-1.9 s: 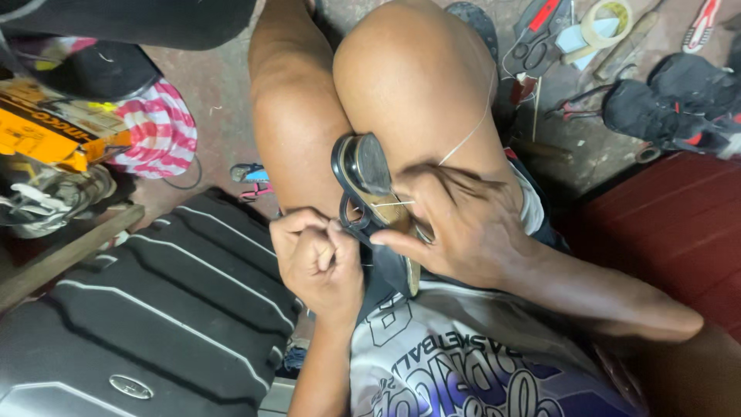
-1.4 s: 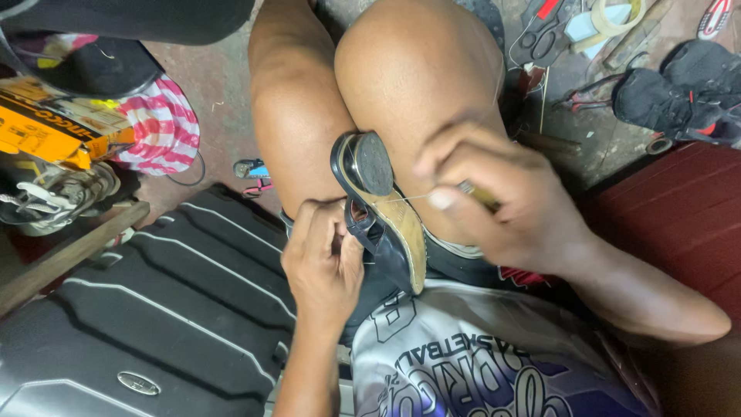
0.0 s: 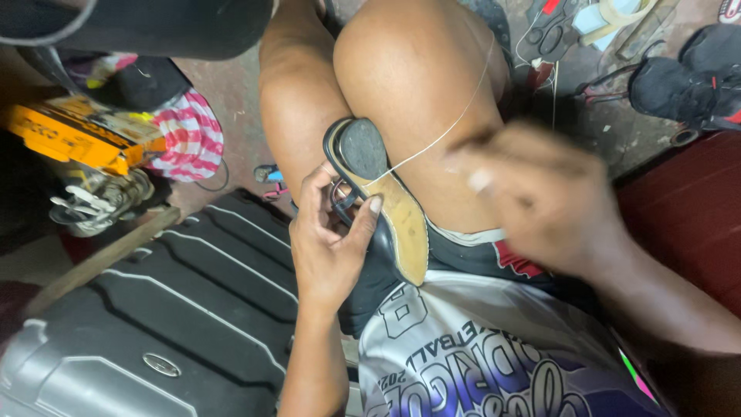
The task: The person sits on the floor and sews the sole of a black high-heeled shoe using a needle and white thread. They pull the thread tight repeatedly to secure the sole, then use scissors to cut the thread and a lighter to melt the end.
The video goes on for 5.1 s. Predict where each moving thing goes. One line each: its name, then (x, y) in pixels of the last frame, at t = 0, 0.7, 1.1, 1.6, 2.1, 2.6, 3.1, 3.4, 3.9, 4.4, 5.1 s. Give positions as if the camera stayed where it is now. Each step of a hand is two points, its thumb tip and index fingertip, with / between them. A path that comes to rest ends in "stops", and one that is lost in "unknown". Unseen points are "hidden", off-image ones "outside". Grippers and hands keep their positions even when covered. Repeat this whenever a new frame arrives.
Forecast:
brass-handled stitching awl: hidden (404, 189) (399, 190) (398, 191) (399, 194) (400, 190) (396, 190) (391, 184) (386, 193) (423, 177) (438, 171)
white thread: (434, 141) (443, 147) (444, 146) (442, 145) (450, 138) (454, 138) (384, 183) (383, 184) (342, 174) (270, 220) (341, 193)
left hand: (376, 202)/(345, 161) (355, 198)/(340, 169) (361, 200)/(346, 172) (364, 201)/(347, 168) (380, 213)/(347, 182) (388, 215)/(356, 174) (386, 208)/(350, 173) (384, 206)/(349, 171) (377, 218)/(340, 180) (227, 230)/(229, 215) (316, 204)/(335, 208)
right hand: (481, 171)/(454, 162) (428, 199)/(401, 183) (426, 198)/(401, 181) (425, 195)/(402, 181) (426, 208)/(409, 187) (425, 200)/(415, 181) (413, 186)/(407, 177) (410, 182)/(416, 187) (396, 192)/(411, 184) (399, 185)/(405, 181) (409, 176)/(418, 172)

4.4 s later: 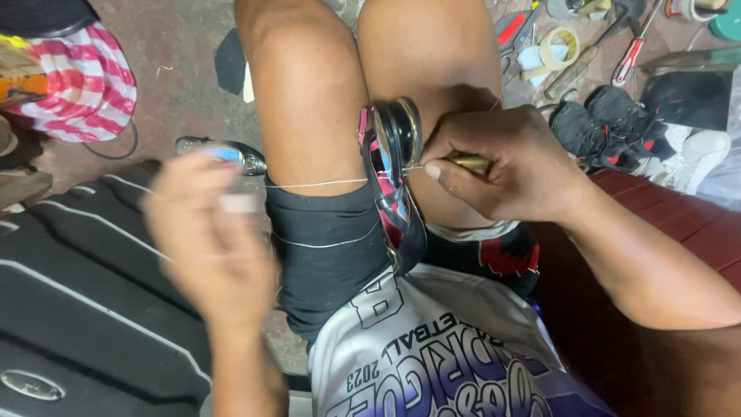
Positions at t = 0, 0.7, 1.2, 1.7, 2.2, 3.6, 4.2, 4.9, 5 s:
black heeled shoe with tan sole: (394, 185) (408, 185) (419, 192) (414, 186) (429, 191) (425, 193) (419, 188) (431, 165) (426, 162)
brass-handled stitching awl: (461, 163) (475, 160) (490, 169) (493, 161) (505, 166) (440, 178) (456, 155) (495, 174) (494, 178)
white thread: (318, 184) (377, 165) (397, 186) (394, 170) (409, 177) (414, 184) (442, 166) (468, 158) (467, 160)
left hand: (234, 195)/(238, 177) (338, 178)/(356, 186) (409, 199)/(400, 184) (385, 170)/(379, 172) (367, 179)/(364, 157) (394, 191)/(393, 185) (399, 195)/(394, 181) (465, 207)/(461, 177) (454, 204)/(464, 183)
right hand: (432, 169)/(440, 166) (443, 160)/(452, 157) (454, 172)/(463, 172) (458, 163)/(467, 160) (470, 169)/(471, 164) (457, 185)/(470, 173) (435, 194)/(506, 148) (470, 192)/(522, 169) (469, 197)/(518, 170)

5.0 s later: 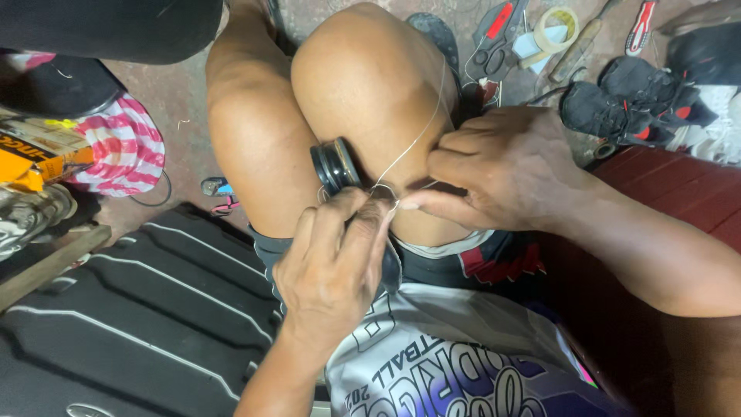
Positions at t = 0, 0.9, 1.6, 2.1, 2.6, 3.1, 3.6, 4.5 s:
black heeled shoe with tan sole: (345, 183) (357, 186) (356, 206) (351, 203) (347, 201) (348, 200) (349, 211) (357, 215)
brass-handled stitching awl: (426, 185) hidden (421, 198) (415, 212) (397, 193) (387, 191) hidden hidden
white thread: (391, 174) (360, 203) (381, 181) (373, 192) (322, 197) (286, 194) (373, 193) (366, 213)
left hand: (384, 217)/(380, 198) (391, 218)/(346, 136) (385, 223)/(308, 153) (348, 230)/(328, 182) (276, 211)/(283, 216) (196, 222)/(181, 228) (328, 212)/(308, 218) (345, 223)/(307, 221)
right hand: (405, 207)/(448, 175) (375, 204)/(387, 203) (440, 188)/(425, 162) (373, 247)/(369, 165) (362, 212)/(361, 146) (352, 210)/(346, 134) (384, 251)/(375, 149) (400, 182)/(409, 205)

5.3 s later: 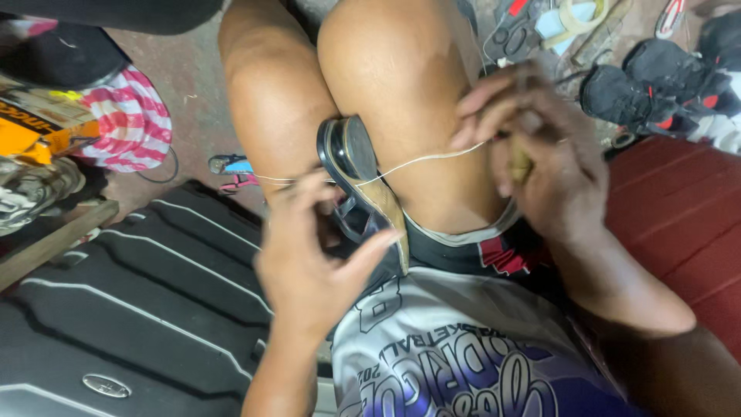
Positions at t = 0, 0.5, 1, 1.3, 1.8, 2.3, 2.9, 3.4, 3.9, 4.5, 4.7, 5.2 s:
black heeled shoe with tan sole: (364, 195) (365, 197) (368, 199) (370, 199) (375, 194) (376, 196) (379, 193) (378, 183) (378, 177) (376, 179) (376, 178) (373, 182)
brass-handled stitching awl: (519, 156) (504, 174) (385, 200) (375, 188) (376, 184) (380, 184) (391, 177) (388, 175) (387, 171) (416, 160) (382, 163) (376, 163)
white thread: (417, 160) (438, 117) stops
left hand: (388, 230)/(320, 188) (361, 213)/(346, 189) (372, 209)/(340, 167) (375, 211)/(341, 165) (380, 210)/(345, 162) (385, 216)/(351, 169) (368, 199)/(340, 168) (367, 194)/(336, 160) (369, 188)/(335, 156) (367, 185)/(335, 152) stops
right hand: (534, 112)/(489, 131) (476, 172)/(465, 150) (417, 210)/(387, 190) (414, 206)/(390, 179) (417, 212)/(392, 177) (418, 208)/(400, 175) (429, 186)/(404, 169) (437, 203)/(408, 161) (422, 187)/(415, 163) (412, 180)/(408, 167) (420, 185)/(417, 173) (401, 166)/(405, 164)

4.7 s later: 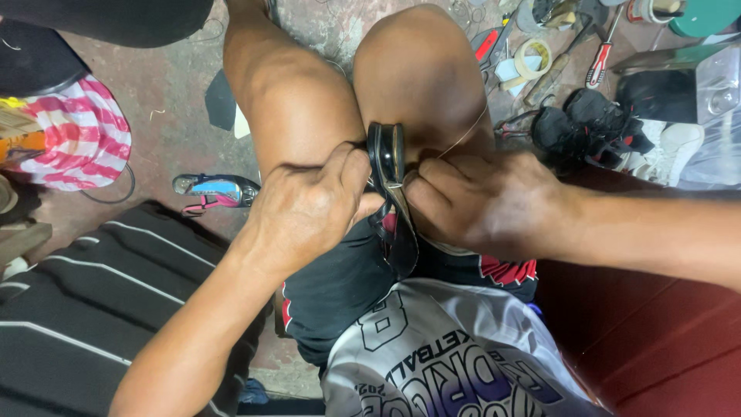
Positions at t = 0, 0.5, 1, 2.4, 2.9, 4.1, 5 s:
black heeled shoe with tan sole: (391, 199) (388, 204) (384, 200) (363, 180) (367, 190) (379, 187) (387, 199)
brass-handled stitching awl: (397, 185) (392, 185) (388, 181) (416, 162) (387, 172) hidden hidden
white thread: (463, 136) (463, 136) (463, 136) (349, 176) (353, 199) (428, 164) (416, 198)
left hand: (382, 205)/(350, 173) (377, 205)/(349, 171) (376, 200)/(348, 170) (349, 180)/(341, 170) (351, 188)/(344, 181) (401, 217)/(403, 207) (434, 235)/(389, 164)
right hand: (433, 207)/(432, 197) (417, 189)/(422, 188) (402, 191)/(424, 188) (403, 167)/(404, 162) (380, 184)/(412, 165) (427, 255)/(439, 212) (461, 181)/(460, 164)

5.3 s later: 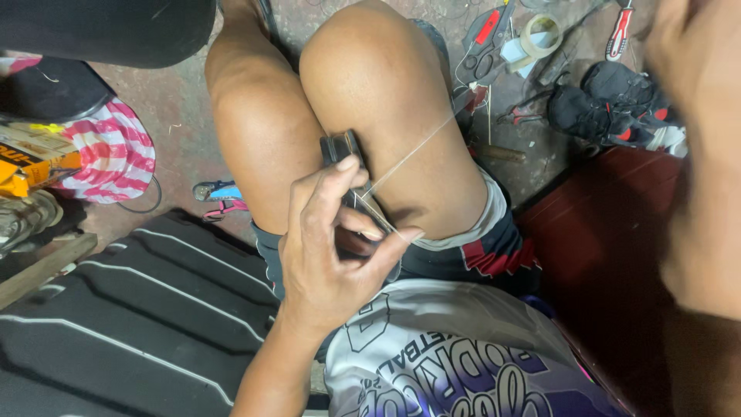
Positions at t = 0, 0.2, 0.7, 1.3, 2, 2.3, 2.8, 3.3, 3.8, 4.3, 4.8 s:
black heeled shoe with tan sole: (359, 197) (361, 197) (356, 203) (352, 192) (354, 204) (357, 196) (367, 207) (371, 217) (366, 200) (361, 217) (363, 216)
brass-handled stitching awl: hidden (453, 169) (432, 199) (396, 187) (418, 208) (399, 181) (474, 162) (430, 155) (452, 162) (408, 184) (368, 205)
white thread: (403, 162) (392, 160) (358, 191) (311, 200) (360, 189) (345, 191) (406, 183) (394, 200) (391, 190) (400, 146) (400, 146)
left hand: (415, 231)/(343, 159) (410, 223)/(330, 155) (332, 215)/(317, 185) (265, 212)/(246, 252) (343, 203)/(316, 205) (296, 207)/(285, 240) (355, 210)/(325, 206) (352, 223)/(317, 220) (388, 213)/(347, 176) (357, 220)/(343, 200) (365, 219)/(342, 198)

